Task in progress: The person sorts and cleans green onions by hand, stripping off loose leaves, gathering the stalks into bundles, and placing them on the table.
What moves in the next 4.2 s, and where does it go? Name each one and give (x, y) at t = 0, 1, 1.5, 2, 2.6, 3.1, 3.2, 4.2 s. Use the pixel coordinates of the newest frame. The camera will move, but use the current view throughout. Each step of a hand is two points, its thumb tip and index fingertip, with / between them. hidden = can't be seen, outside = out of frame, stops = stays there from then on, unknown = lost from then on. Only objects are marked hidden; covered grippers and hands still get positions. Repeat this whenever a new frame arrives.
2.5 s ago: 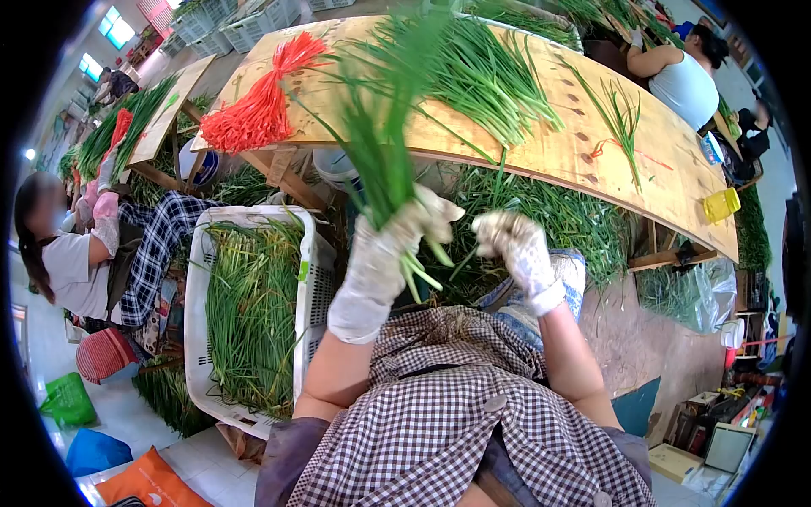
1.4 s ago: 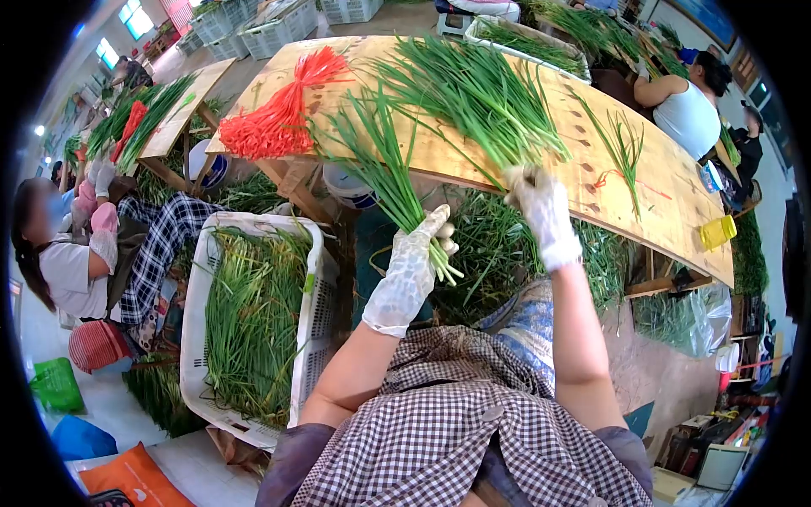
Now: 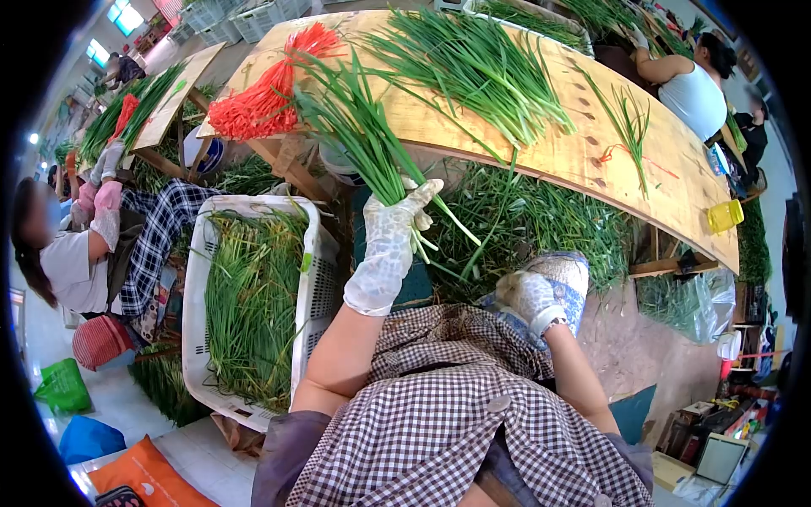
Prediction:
bunch of green onions: (367, 146) (389, 160) (387, 163) (380, 160) (399, 158) (426, 161) (424, 165) (366, 139)
left hand: (433, 185)/(414, 184) (458, 200)/(449, 205) (453, 206)/(436, 205) (432, 203)/(429, 192) (447, 206)/(434, 194) (465, 216)/(456, 201) (461, 221)/(451, 206) (413, 180)/(422, 177)
right hand: (501, 289)/(503, 287) (499, 220)/(475, 223) (500, 203)/(487, 202) (472, 229)/(458, 229) (472, 243)/(474, 248) (481, 244)/(483, 236) (473, 250)/(483, 239) (514, 136)/(523, 141)

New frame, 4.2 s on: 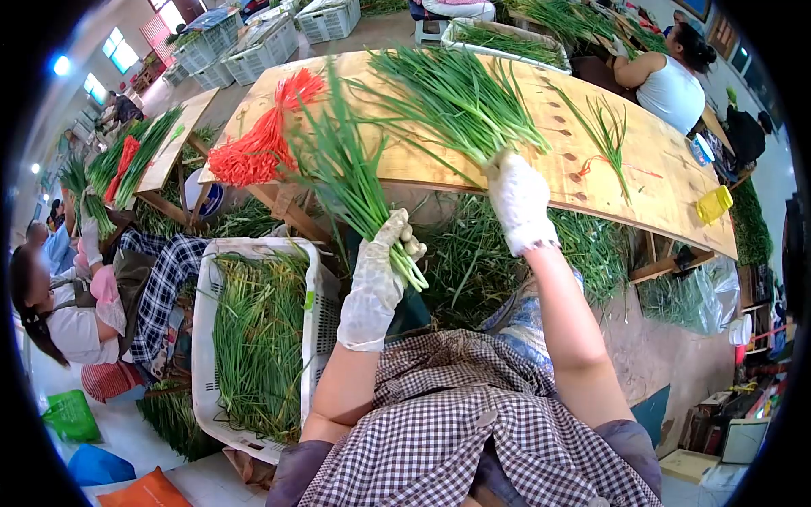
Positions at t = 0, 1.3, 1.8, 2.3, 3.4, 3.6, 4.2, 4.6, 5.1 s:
bunch of green onions: (352, 184) (364, 168) (377, 193) (362, 159) (381, 189) (363, 183) (399, 189) (372, 159) (364, 171)
left hand: (397, 218)/(406, 214) (418, 210)/(420, 213) (426, 230)/(430, 225) (409, 201)/(414, 204) (450, 228)/(430, 222) (427, 217)/(414, 211) (450, 237)/(441, 230) (420, 177)/(426, 170) (422, 197)/(426, 197)
right hand: (489, 165)/(498, 169) (492, 163)/(501, 168) (470, 260)/(462, 262) (468, 251)/(465, 242) (473, 257)/(475, 256) (480, 291)/(486, 289) (464, 250)/(461, 246) (494, 288)/(496, 270) (491, 150)/(498, 164)

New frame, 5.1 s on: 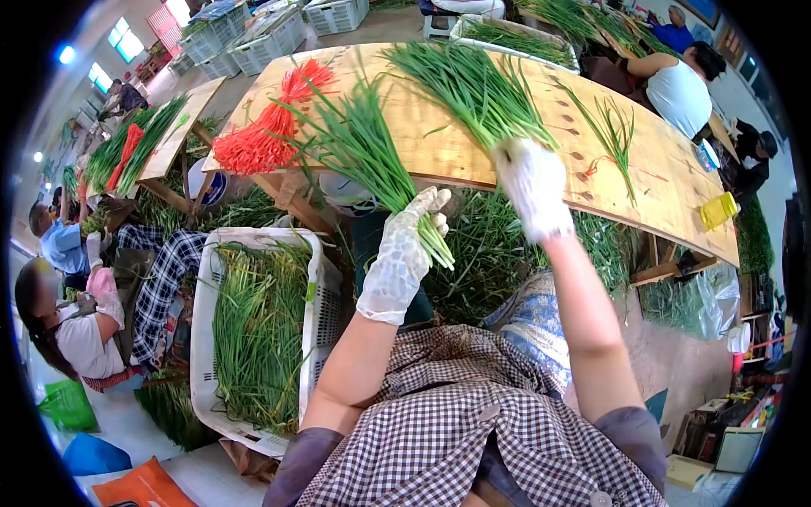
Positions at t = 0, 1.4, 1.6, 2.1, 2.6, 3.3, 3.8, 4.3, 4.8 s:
bunch of green onions: (371, 162) (410, 191) (416, 190) (402, 190) (400, 146) (383, 123) (376, 170) (391, 178) (404, 175)
left hand: (429, 191)/(433, 190) (449, 240)/(451, 227) (458, 244)/(455, 229) (460, 237)/(451, 231) (449, 183)/(454, 184) (436, 164)/(444, 146) (433, 202)/(434, 200) (440, 220)/(433, 212) (456, 225)/(448, 214)
right hand: (500, 146)/(506, 161) (479, 263)/(470, 260) (473, 266)/(468, 261) (482, 262)/(481, 259) (506, 170)/(515, 174) (512, 131)/(521, 139) (500, 208)/(488, 214) (471, 247)/(467, 247) (471, 257)/(476, 250)

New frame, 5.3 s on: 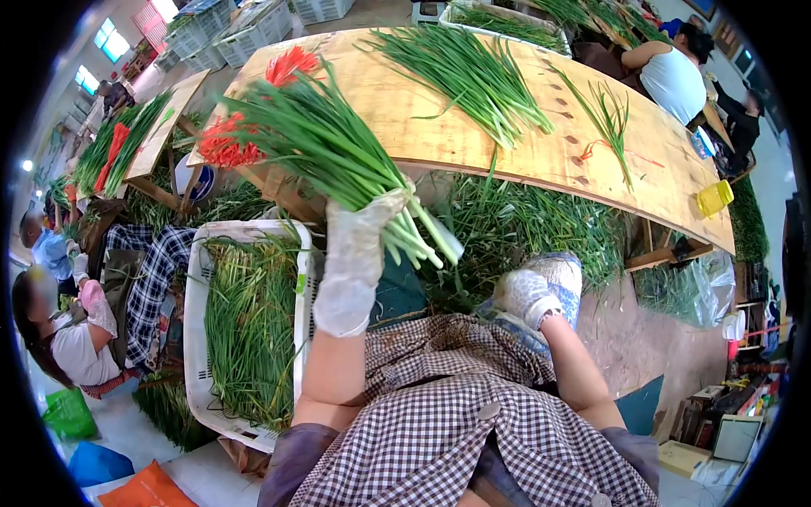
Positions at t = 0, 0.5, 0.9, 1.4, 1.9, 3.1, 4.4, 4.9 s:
bunch of green onions: (336, 152) (395, 139) (367, 147) (402, 160) (374, 154) (380, 132) (375, 167) (378, 170)
left hand: (402, 191)/(394, 170) (430, 173)/(440, 172) (409, 181)/(418, 177) (445, 211)/(449, 203) (424, 204)/(427, 199) (420, 173)/(432, 171) (426, 198)/(431, 191) (429, 210)/(428, 201)
right hand: (496, 298)/(507, 293) (513, 126)/(522, 129) (521, 164)/(505, 162) (482, 231)/(470, 229) (500, 286)/(504, 285) (527, 117)/(531, 120) (476, 218)/(470, 209) (459, 235)/(453, 227)

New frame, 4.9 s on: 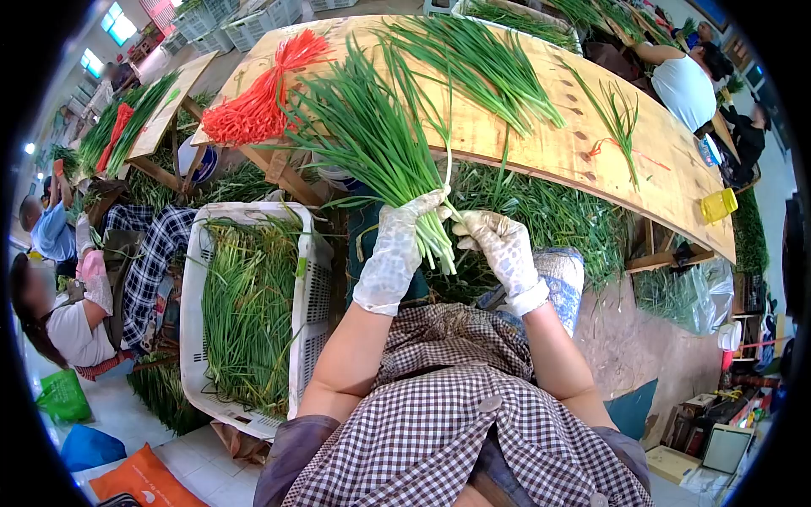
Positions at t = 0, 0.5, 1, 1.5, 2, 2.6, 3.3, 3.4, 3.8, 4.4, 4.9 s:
bunch of green onions: (387, 152) (389, 145) (402, 139) (377, 139) (399, 149) (379, 102) (381, 143) (389, 144) (394, 149) (390, 157) (392, 168)
left hand: (437, 195)/(435, 187) (427, 186)/(432, 181) (444, 179)/(440, 155) (418, 165)/(424, 165) (453, 200)/(446, 190) (449, 147)/(449, 125) (437, 181)/(436, 180) (443, 192)/(441, 190) (453, 205)/(448, 199) (447, 215)/(442, 208) (453, 223)/(443, 212)
right hand: (466, 221)/(460, 214) (445, 178)/(441, 184) (516, 136)/(524, 145) (506, 154)/(513, 162) (466, 207)/(461, 201) (510, 213)/(516, 212) (484, 228)/(489, 223) (480, 234)/(479, 228) (478, 229)/(471, 227) (481, 251)/(487, 232) (473, 264)/(483, 247)

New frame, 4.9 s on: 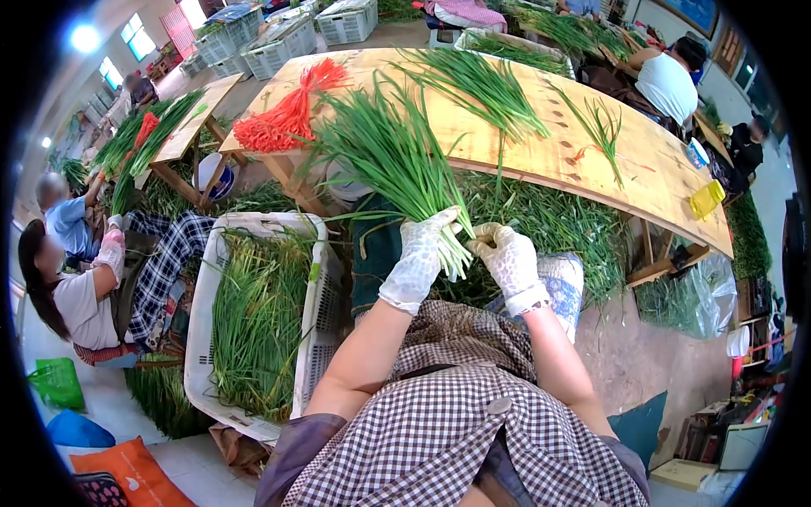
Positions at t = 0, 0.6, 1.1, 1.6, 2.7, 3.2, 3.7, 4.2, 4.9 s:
bunch of green onions: (403, 165) (381, 148) (402, 106) (386, 135) (397, 156) (383, 153) (391, 157) (409, 163) (412, 171)
left hand: (454, 210)/(445, 203) (433, 199)/(433, 186) (444, 137)/(448, 139) (411, 157)/(420, 160) (451, 205)/(454, 199) (434, 203)/(439, 199) (441, 208)/(439, 202) (453, 213)/(449, 203) (457, 226)/(455, 216)
right hand: (472, 245)/(481, 233) (503, 228)/(512, 227) (478, 232)/(480, 226) (499, 144)/(486, 155) (475, 219)/(469, 220) (505, 267)/(510, 263) (472, 247)/(467, 247) (460, 227)/(461, 221) (464, 234)/(463, 227)

